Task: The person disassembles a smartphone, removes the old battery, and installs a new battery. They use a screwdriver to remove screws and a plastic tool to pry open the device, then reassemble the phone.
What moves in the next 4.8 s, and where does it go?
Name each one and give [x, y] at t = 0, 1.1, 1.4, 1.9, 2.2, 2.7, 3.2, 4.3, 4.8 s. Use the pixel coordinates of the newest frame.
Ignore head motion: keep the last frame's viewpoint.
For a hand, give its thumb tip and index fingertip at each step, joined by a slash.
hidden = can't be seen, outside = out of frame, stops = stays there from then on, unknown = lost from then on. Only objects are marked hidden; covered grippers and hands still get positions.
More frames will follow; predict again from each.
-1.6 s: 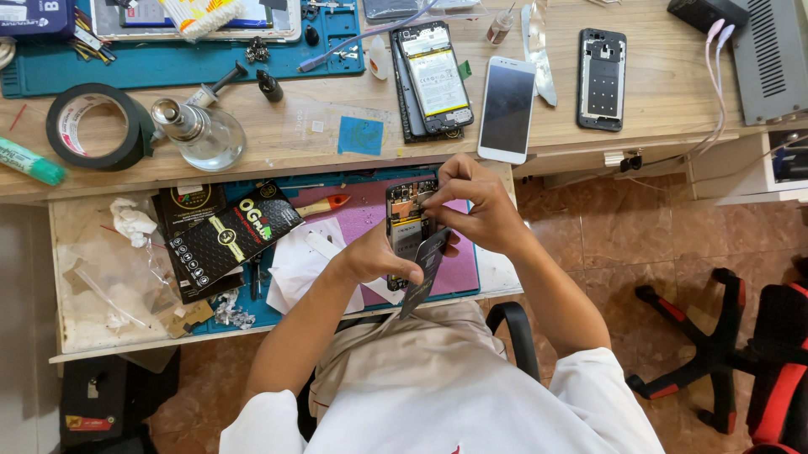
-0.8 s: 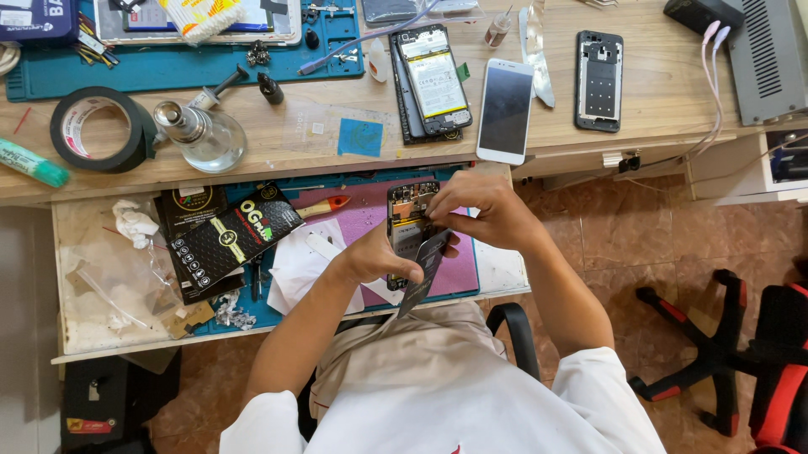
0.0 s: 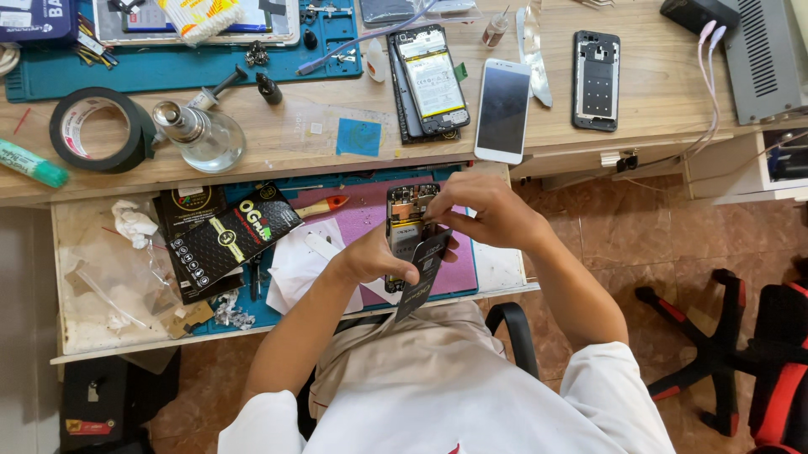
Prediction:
right hand: [434, 213]/[430, 222] [429, 214]/[439, 185] [430, 221]/[418, 171] [428, 224]/[413, 173] [427, 224]/[414, 180] [430, 228]/[424, 177] [431, 226]/[423, 187] stops

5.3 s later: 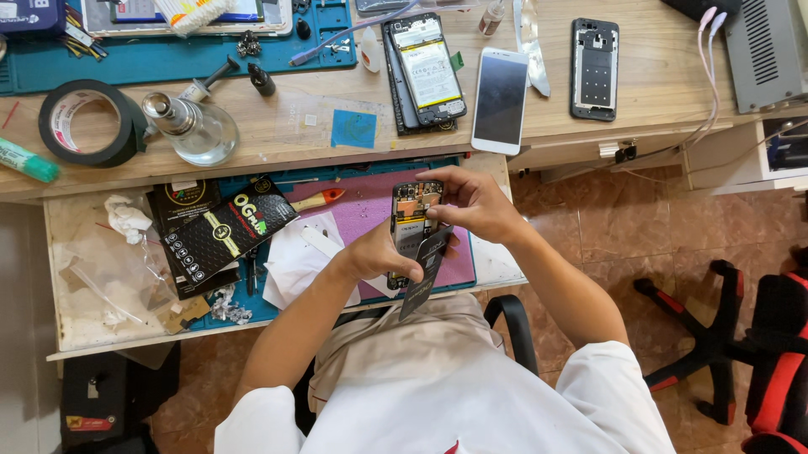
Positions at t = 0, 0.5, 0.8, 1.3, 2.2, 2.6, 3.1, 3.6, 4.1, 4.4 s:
right hand: [428, 218]/[419, 176] [428, 218]/[421, 180] [425, 218]/[420, 180] [430, 222]/[415, 179] [435, 214]/[417, 168] [427, 225]/[425, 215] [420, 220]/[423, 219] [439, 217]/[439, 215] stops

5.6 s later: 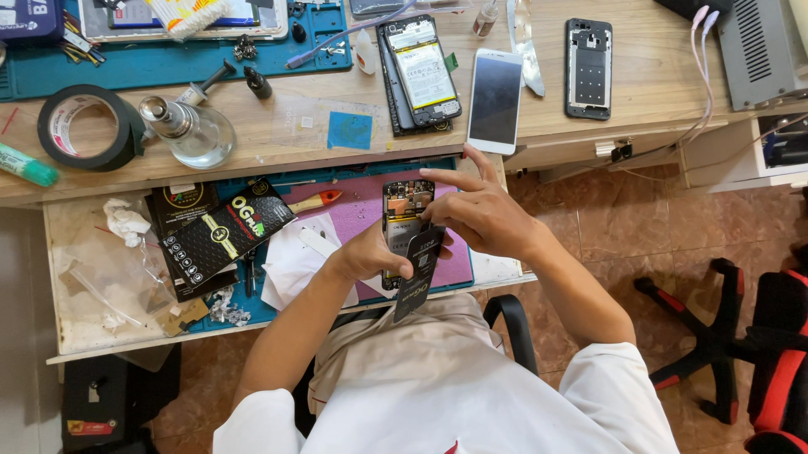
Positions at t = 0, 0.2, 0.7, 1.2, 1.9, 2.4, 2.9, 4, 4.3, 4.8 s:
left hand: [413, 278]/[439, 209] [412, 283]/[438, 218] [414, 285]/[446, 227] [413, 283]/[441, 229] [418, 285]/[444, 225] [421, 286]/[445, 231] [421, 291]/[446, 226] [417, 289]/[447, 232] stops
right hand: [433, 215]/[438, 224] [433, 218]/[437, 226] [434, 206]/[438, 209] [425, 208]/[426, 209] [424, 217]/[420, 160] [423, 224]/[412, 175] [426, 221]/[418, 180] [427, 225]/[412, 148] [432, 218]/[410, 144] [430, 216]/[394, 157]

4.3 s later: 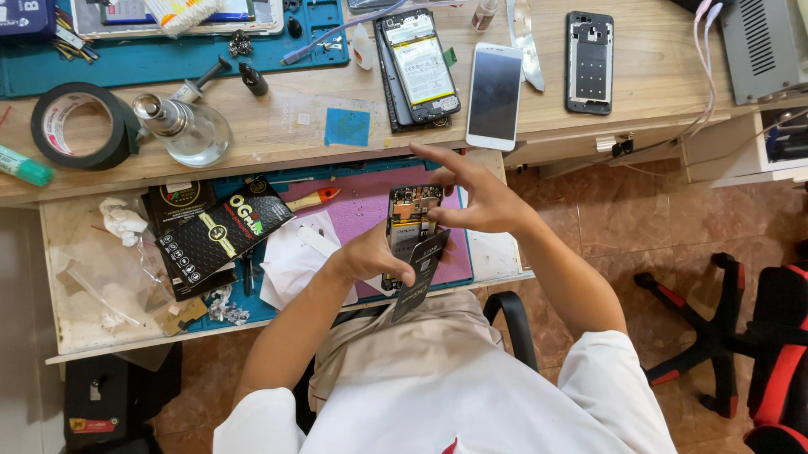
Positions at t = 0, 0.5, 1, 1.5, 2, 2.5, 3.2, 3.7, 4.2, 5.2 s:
right hand: [430, 215]/[408, 139] [428, 213]/[392, 153] [439, 219]/[417, 152] [430, 220]/[413, 165] [428, 216]/[413, 174] [426, 214]/[410, 165] [429, 209]/[407, 158] [432, 209]/[408, 163] [437, 211]/[391, 172] [423, 212]/[385, 157]

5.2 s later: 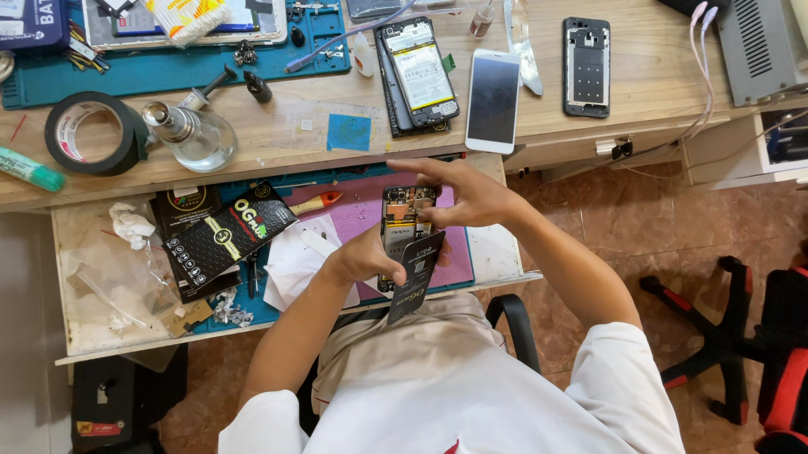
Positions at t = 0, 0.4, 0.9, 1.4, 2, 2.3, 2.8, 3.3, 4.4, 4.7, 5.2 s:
opened smartphone with exposed circuit board: [403, 235] [404, 233] [362, 199] [355, 196] [371, 185] [374, 184] [367, 193] [350, 203] [298, 237] [294, 233] [309, 215]
black OG Plus replacement screen: [415, 276] [414, 277] [400, 227] [392, 215] [405, 214] [410, 215] [402, 224] [382, 231] [315, 301] [309, 298] [346, 254]
left hand: [405, 286]/[441, 232] [401, 281]/[436, 228] [390, 229]/[388, 167] [405, 224]/[372, 159] [412, 227]/[379, 157] [412, 210]/[393, 170] [397, 201]/[386, 180] [379, 212]/[374, 192] [268, 319]/[363, 204] [260, 314]/[363, 194] [345, 275]/[353, 201]
right hand: [422, 214]/[384, 161] [423, 211]/[381, 161] [415, 245]/[434, 151] [386, 261]/[419, 159] [398, 248]/[422, 154] [401, 240]/[423, 150] [405, 236]/[405, 167] [427, 207]/[420, 170] [379, 229]/[362, 201] [383, 221]/[364, 196] [401, 205]/[385, 180]

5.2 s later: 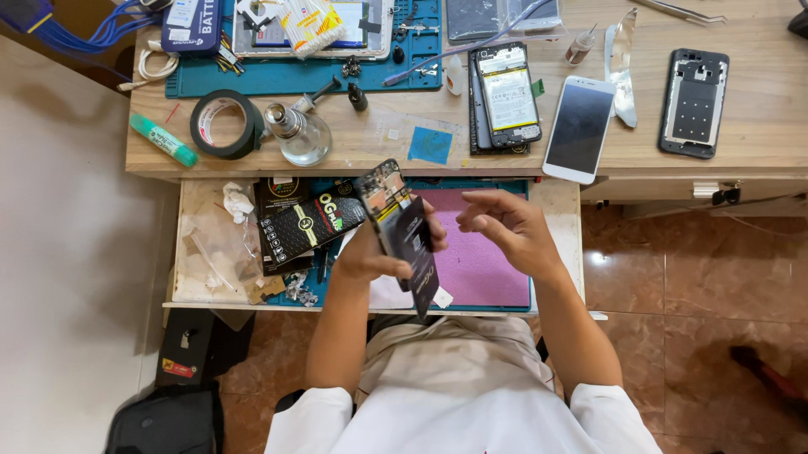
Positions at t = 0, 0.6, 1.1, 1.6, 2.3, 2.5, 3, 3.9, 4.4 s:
opened smartphone with exposed circuit board: [389, 217] [431, 203] [432, 217] [378, 199] [392, 208] stops
black OG Plus replacement screen: [415, 257] [447, 245] [445, 252] [402, 236] [412, 244] [416, 245] stops
black and silver phone mid-frame: [693, 105] [693, 105] [693, 105] [693, 105] [693, 105] [693, 105] [693, 105] [700, 98] [721, 81]
small screwdriver with red cap: hidden hidden hidden [497, 188] [506, 182] [503, 192] [495, 200] [487, 217] [487, 217]
left hand: [412, 277]/[430, 209] [463, 242]/[446, 198] [469, 243]/[459, 217] [408, 222]/[399, 194] [420, 236]/[412, 205] [424, 237]/[417, 205] [423, 235]/[421, 203] [419, 239]/[423, 210] [422, 238]/[426, 211]
right hand: [474, 220]/[462, 195] [443, 261]/[458, 184] [458, 258]/[460, 189] [508, 202]/[501, 194] [502, 189]/[500, 197] [498, 193]/[499, 197] [478, 203]/[475, 202] [656, 128]/[753, 95] [712, 121]/[783, 94]

